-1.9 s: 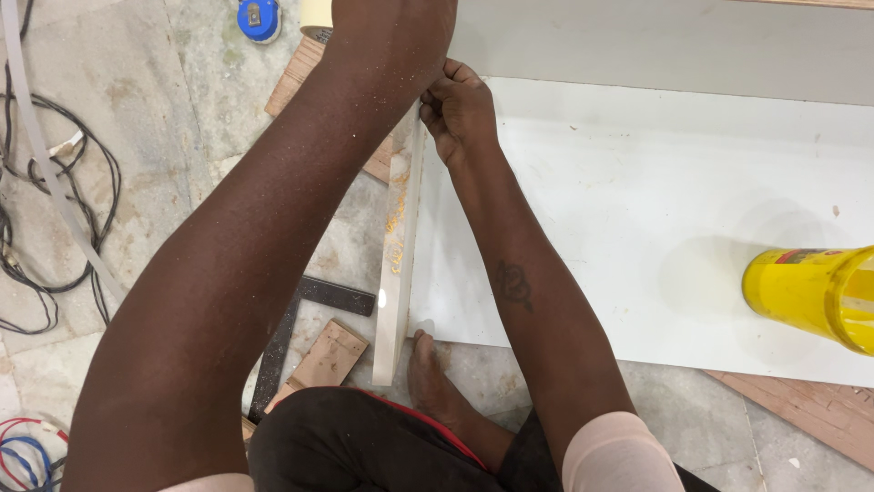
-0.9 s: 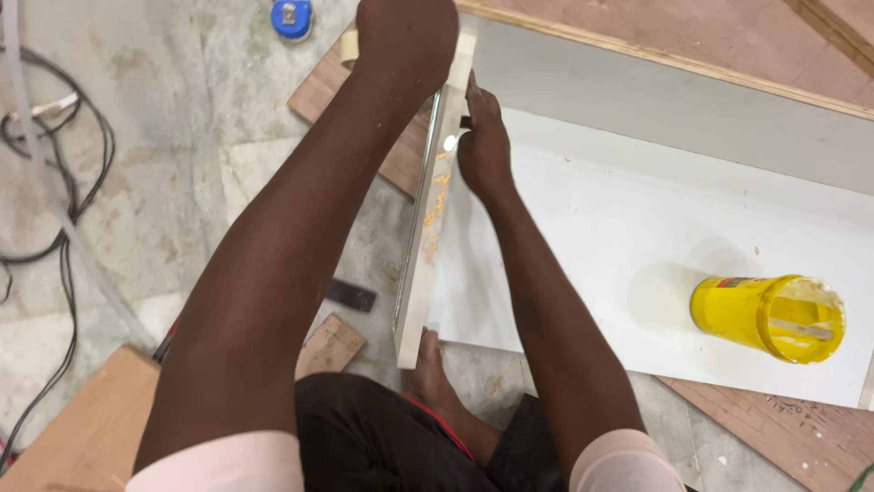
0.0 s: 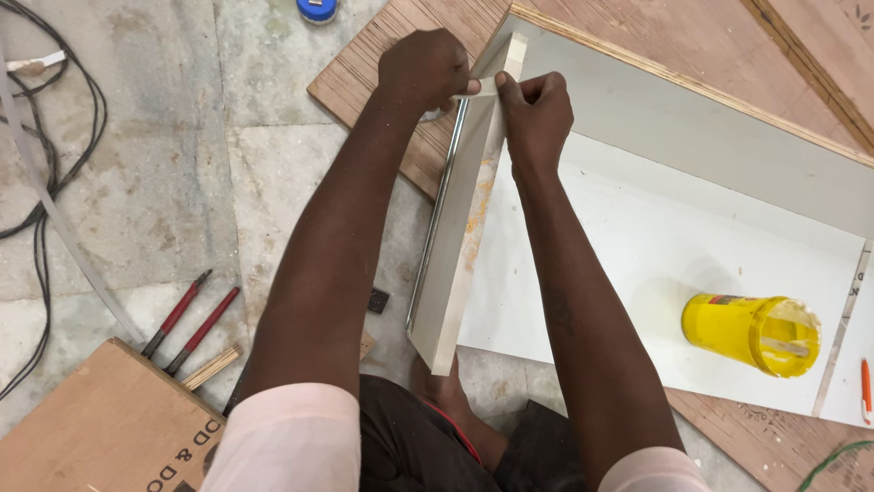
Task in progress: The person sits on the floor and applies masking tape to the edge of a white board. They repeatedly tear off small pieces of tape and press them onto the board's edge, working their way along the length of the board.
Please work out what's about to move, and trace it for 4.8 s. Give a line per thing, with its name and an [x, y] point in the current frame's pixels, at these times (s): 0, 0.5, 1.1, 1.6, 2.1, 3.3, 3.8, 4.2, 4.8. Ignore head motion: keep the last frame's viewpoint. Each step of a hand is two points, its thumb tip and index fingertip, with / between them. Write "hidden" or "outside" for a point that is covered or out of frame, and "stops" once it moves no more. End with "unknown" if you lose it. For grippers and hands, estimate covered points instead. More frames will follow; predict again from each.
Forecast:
cream masking tape roll: [432, 109] [457, 129] [421, 118] [380, 143] [384, 118] [444, 158] [481, 314] [440, 469] outside
left hand: [479, 87]/[456, 89] [491, 110]/[483, 107] [430, 112]/[422, 105] [361, 127]/[355, 103] [392, 129]/[381, 91] [464, 162]/[467, 123] [484, 338]/[462, 260] outside/[418, 424] outside/[426, 491]
right hand: [500, 74]/[521, 95] [495, 101]/[547, 82] [494, 96]/[533, 81] [491, 69]/[481, 89] [472, 78]/[486, 92] [494, 140]/[487, 135] [463, 351]/[481, 336] outside/[449, 491] outside

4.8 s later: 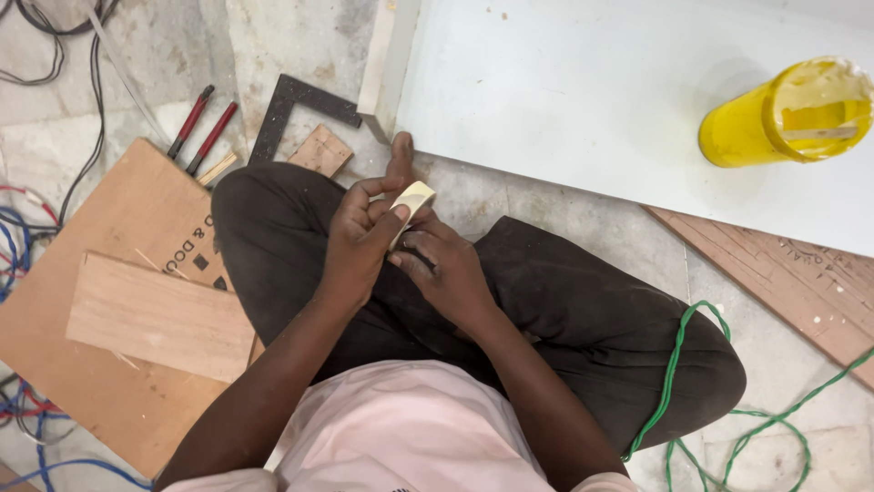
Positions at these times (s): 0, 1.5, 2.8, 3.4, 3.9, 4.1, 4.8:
cream masking tape roll: [410, 212] [306, 82] outside [341, 17] [341, 12] [352, 8] [354, 4]
left hand: [403, 209]/[402, 183] [363, 44]/[345, 18] outside [394, 2]/outside outside outside outside
right hand: [396, 257]/[404, 244] [457, 31]/outside [440, 49]/[420, 11] outside outside outside outside

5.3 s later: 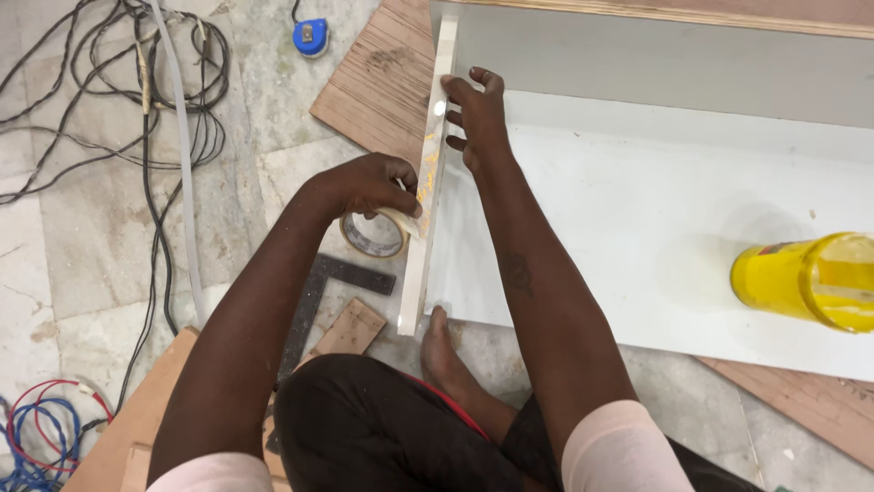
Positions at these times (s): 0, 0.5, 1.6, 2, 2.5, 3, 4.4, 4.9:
cream masking tape roll: [374, 231] [349, 250] [424, 363] [395, 286] [364, 206] [338, 138] [334, 139] [333, 147]
left hand: [415, 213]/[411, 200] [366, 206]/[361, 212] [441, 375]/[440, 297] [432, 259]/[431, 213] [414, 145]/[412, 140] [434, 148]/[423, 137] [415, 135]/[415, 133] [408, 145]/[408, 133]
right hand: [443, 76]/[474, 70] [423, 210]/[464, 182] [457, 354]/[470, 313] [474, 243]/[468, 246] [474, 151]/[468, 159] [453, 159]/[447, 167] [460, 155]/[459, 168] [476, 161]/[475, 169]

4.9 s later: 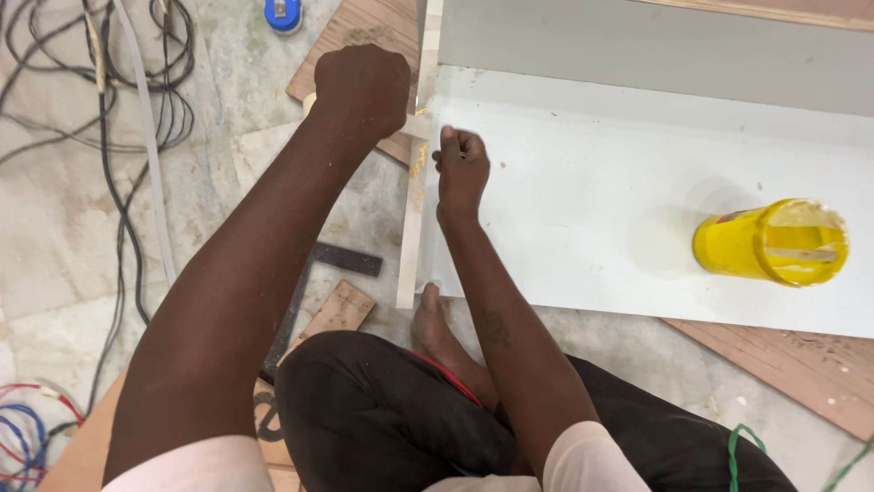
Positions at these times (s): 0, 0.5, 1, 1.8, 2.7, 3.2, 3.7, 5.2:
cream masking tape roll: [310, 105] [388, 144] [402, 155] hidden [357, 155] [367, 169] [368, 162] hidden
left hand: [384, 107]/[384, 96] [417, 135]/[398, 125] [438, 135]/[421, 136] [458, 147]/[457, 144] [350, 154]/[315, 115] [359, 159]/[349, 111] [393, 147]/[375, 121] [380, 215]/[360, 186]
right hand: [445, 128]/[442, 138] [456, 118]/[468, 127] [453, 118]/[477, 119] [469, 131]/[506, 78] [484, 141]/[488, 117] [434, 186]/[438, 156] [416, 206]/[425, 157] [406, 239]/[413, 214]

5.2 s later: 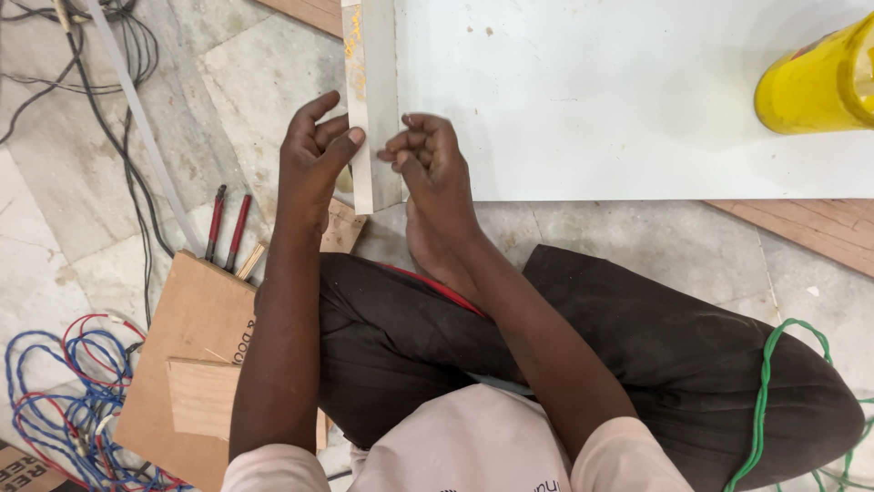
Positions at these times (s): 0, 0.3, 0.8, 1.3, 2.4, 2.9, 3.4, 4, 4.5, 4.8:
cream masking tape roll: hidden hidden [345, 172] [341, 167] hidden hidden hidden [303, 206] [417, 307] [403, 308]
left hand: [359, 133]/[335, 95] [354, 142]/[331, 105] [355, 139]/[329, 99] [354, 123]/[327, 85] [370, 148]/[341, 97] [364, 136]/[332, 85] [372, 152]/[328, 94] [325, 205]/[278, 138] [420, 349]/[363, 281] [405, 336]/[380, 259]
right hand: [403, 155]/[406, 119] [394, 148]/[391, 107] [405, 176]/[391, 141] [400, 191]/[390, 159] [397, 213]/[396, 184] [414, 210]/[415, 179] [485, 201]/[484, 183] [502, 209]/[502, 220] [446, 312]/[454, 254] [430, 280]/[445, 269]

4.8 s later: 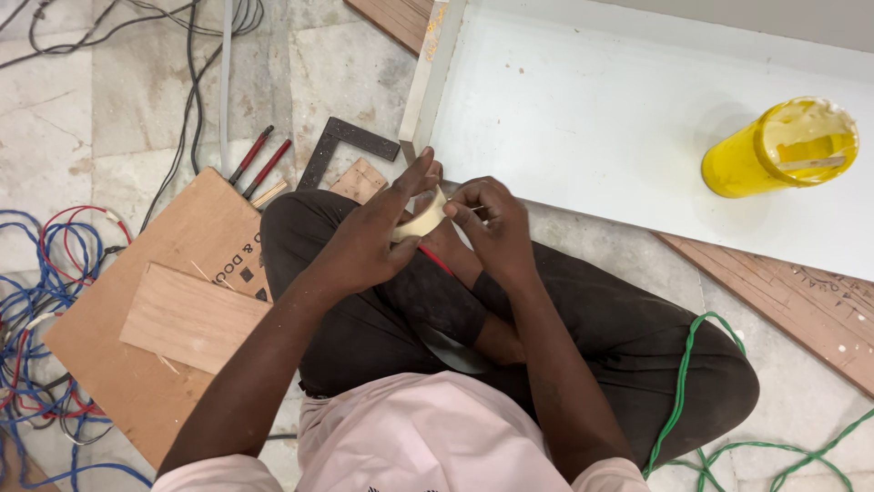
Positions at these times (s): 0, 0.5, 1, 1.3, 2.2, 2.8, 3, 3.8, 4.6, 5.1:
cream masking tape roll: [421, 215] [375, 179] [363, 123] [355, 89] [357, 89] [335, 82] [329, 83] [372, 123] [407, 152] [421, 156]
left hand: [415, 236]/[429, 147] [385, 186]/[403, 146] [386, 111]/[383, 104] [413, 132]/[414, 121] [412, 129]/[413, 117] [394, 107]/[394, 106] [388, 99]/[387, 103] [389, 115]/[381, 96] [437, 138]/[433, 137] [447, 147]/[448, 143]
right hand: [445, 205]/[455, 206] [444, 176]/[444, 183] [423, 127]/[421, 125] [421, 143]/[426, 131] [416, 146]/[422, 135] [423, 134]/[424, 144] [427, 148]/[426, 135] [426, 121]/[434, 136] [437, 119]/[458, 111] [433, 134]/[465, 89]

